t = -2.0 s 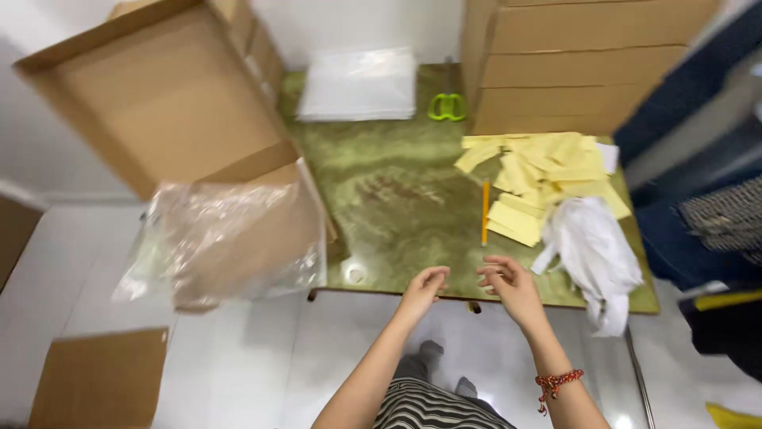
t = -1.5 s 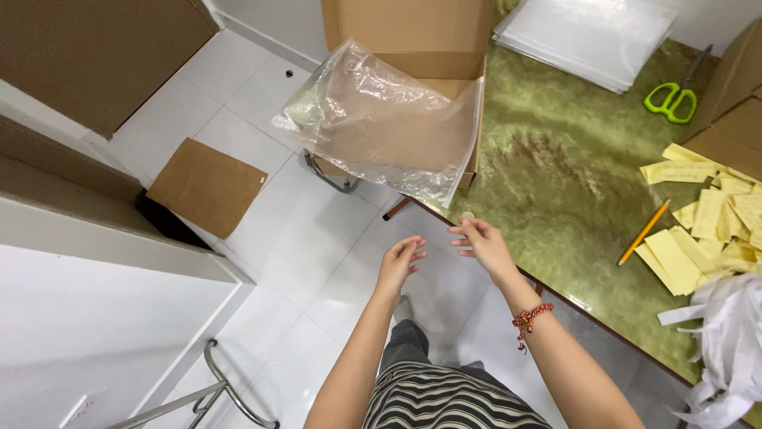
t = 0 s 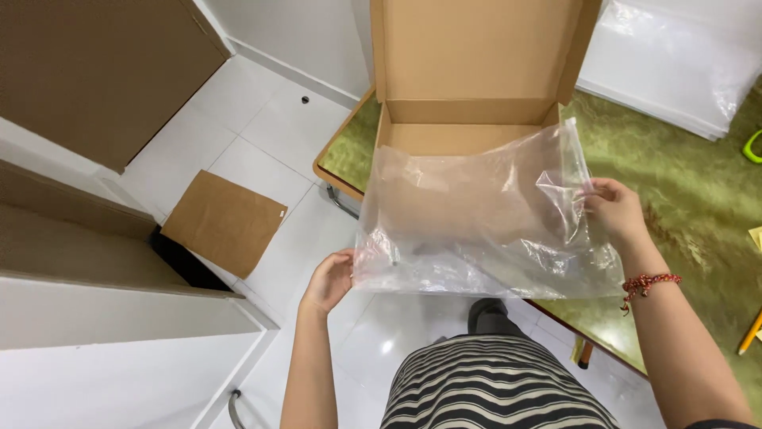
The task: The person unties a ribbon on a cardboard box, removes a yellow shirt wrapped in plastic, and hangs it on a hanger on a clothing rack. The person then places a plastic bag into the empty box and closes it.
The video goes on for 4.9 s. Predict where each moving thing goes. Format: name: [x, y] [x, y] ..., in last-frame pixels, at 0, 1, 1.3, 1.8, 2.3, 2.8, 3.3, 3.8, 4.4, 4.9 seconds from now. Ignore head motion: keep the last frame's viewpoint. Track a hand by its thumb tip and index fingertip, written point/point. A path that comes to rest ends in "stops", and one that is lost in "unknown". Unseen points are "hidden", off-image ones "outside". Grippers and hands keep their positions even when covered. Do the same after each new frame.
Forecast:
clear plastic zip bag: [479, 220] [497, 215] [492, 217] [487, 224] [481, 222] [457, 218] [457, 252] [449, 255] [450, 224] [490, 214]
left hand: [348, 258]/[359, 254] [357, 197]/[369, 193] [360, 189]/[372, 188] [370, 189]/[375, 189] [337, 198]/[355, 196] [290, 228]/[305, 231] [415, 189]/[409, 168] [437, 184]/[439, 188] [360, 164]/[365, 164] [392, 120]/[398, 125]
right hand: [584, 201]/[581, 189] [595, 205]/[596, 195] [594, 186]/[591, 183] [587, 160]/[579, 165] [592, 149]/[584, 163] [570, 141]/[563, 150] [462, 187]/[453, 198] [438, 171]/[432, 176] [495, 192]/[496, 194] [633, 156]/[633, 161]

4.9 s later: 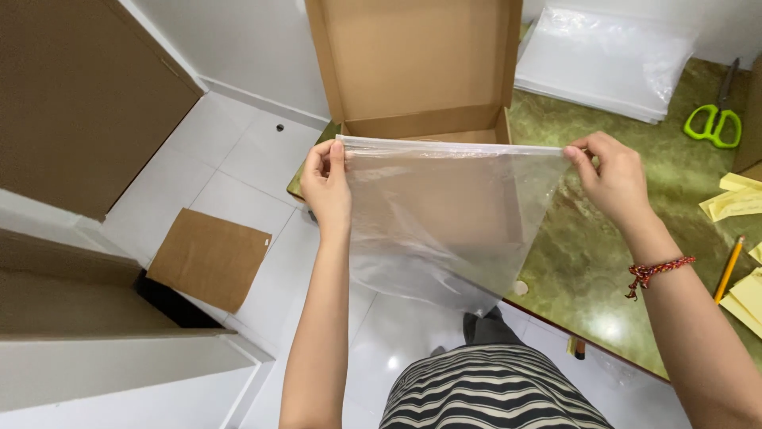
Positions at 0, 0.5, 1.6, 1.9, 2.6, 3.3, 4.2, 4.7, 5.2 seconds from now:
clear plastic zip bag: [443, 220] [460, 215] [467, 218] [466, 215] [478, 172] [476, 204] [474, 204] [478, 201] [519, 201]
left hand: [334, 143]/[342, 146] [380, 109]/[378, 104] [386, 216]/[384, 218] [379, 200]/[379, 199] [375, 159]/[355, 122] [397, 219]/[391, 217] [399, 222]/[392, 222] [399, 223]/[397, 224] [433, 215]/[433, 218]
right hand: [569, 149]/[571, 154] [557, 108]/[554, 119] [549, 227]/[541, 235] [557, 222]/[551, 224] [610, 144]/[623, 103] [545, 169]/[560, 149] [551, 225]/[548, 225] [556, 223]/[550, 223] [609, 229]/[606, 227]

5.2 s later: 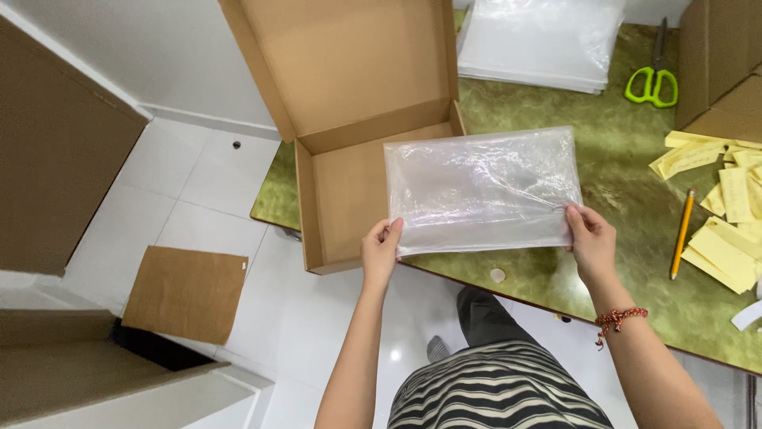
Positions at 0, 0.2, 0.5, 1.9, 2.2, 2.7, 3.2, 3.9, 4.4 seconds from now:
clear plastic zip bag: [482, 193] [542, 175] [581, 132] [542, 39] stops
brown cardboard box with hinged lid: [374, 126] [374, 126] [374, 126] [374, 126] [374, 126] [373, 119] [382, 118] [381, 161] [386, 162]
left hand: [400, 223]/[401, 225] [452, 188]/[456, 189] [499, 150]/[498, 139] [454, 134]/[459, 130] [353, 186]/[355, 178] [309, 229]/[302, 218] [306, 208]/[303, 196] [273, 194]/[285, 189] [287, 205]/[292, 197]
right hand: [570, 208]/[567, 207] [628, 207]/[621, 207] [673, 163]/[664, 158] [579, 62]/[579, 47] [489, 28]/[489, 24] [451, 23]/[455, 26] [459, 71]/[458, 82] [484, 121]/[472, 100] [498, 199]/[484, 194]

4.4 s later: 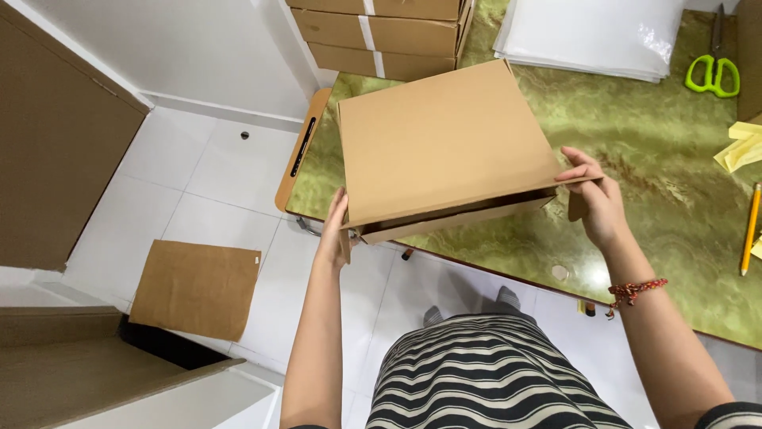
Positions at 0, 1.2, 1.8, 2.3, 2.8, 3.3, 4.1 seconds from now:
brown cardboard box with hinged lid: [446, 149] [463, 125] [476, 113] [471, 114] [469, 113] [463, 122] [476, 141]
left hand: [346, 196]/[341, 187] [272, 166]/[301, 136] [348, 148]/[315, 122] [342, 146]/[304, 122] [342, 147]/[300, 115] [341, 139]/[294, 94] [301, 164]/[319, 136]
right hand: [577, 189]/[561, 183] [597, 122]/[609, 94] [592, 110]/[619, 76] [590, 110]/[612, 79] [583, 107]/[614, 59] [594, 112]/[617, 47] [609, 138]/[631, 95]

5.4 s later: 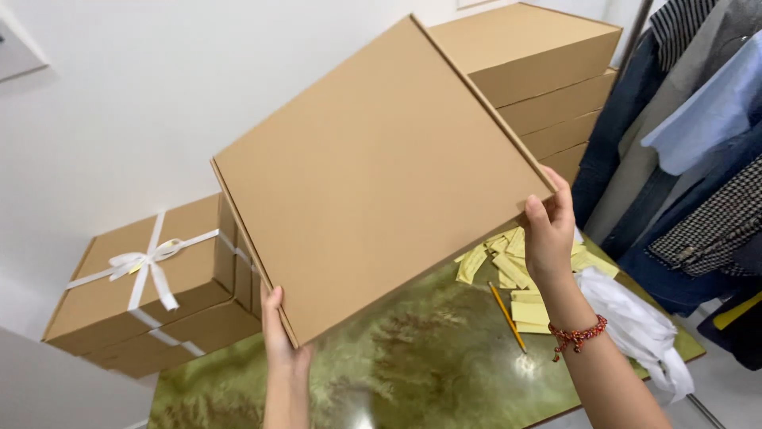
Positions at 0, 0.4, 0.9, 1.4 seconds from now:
brown cardboard box with hinged lid: [381, 179] [518, 71] [556, 21] [531, 33]
left hand: [279, 290]/[272, 265] [396, 107]/[377, 104] [467, 60]/[433, 50] [460, 82]/[425, 74]
right hand: [529, 197]/[542, 170] [627, 96]/[667, 59] [622, 35]/outside [608, 56]/[634, 30]

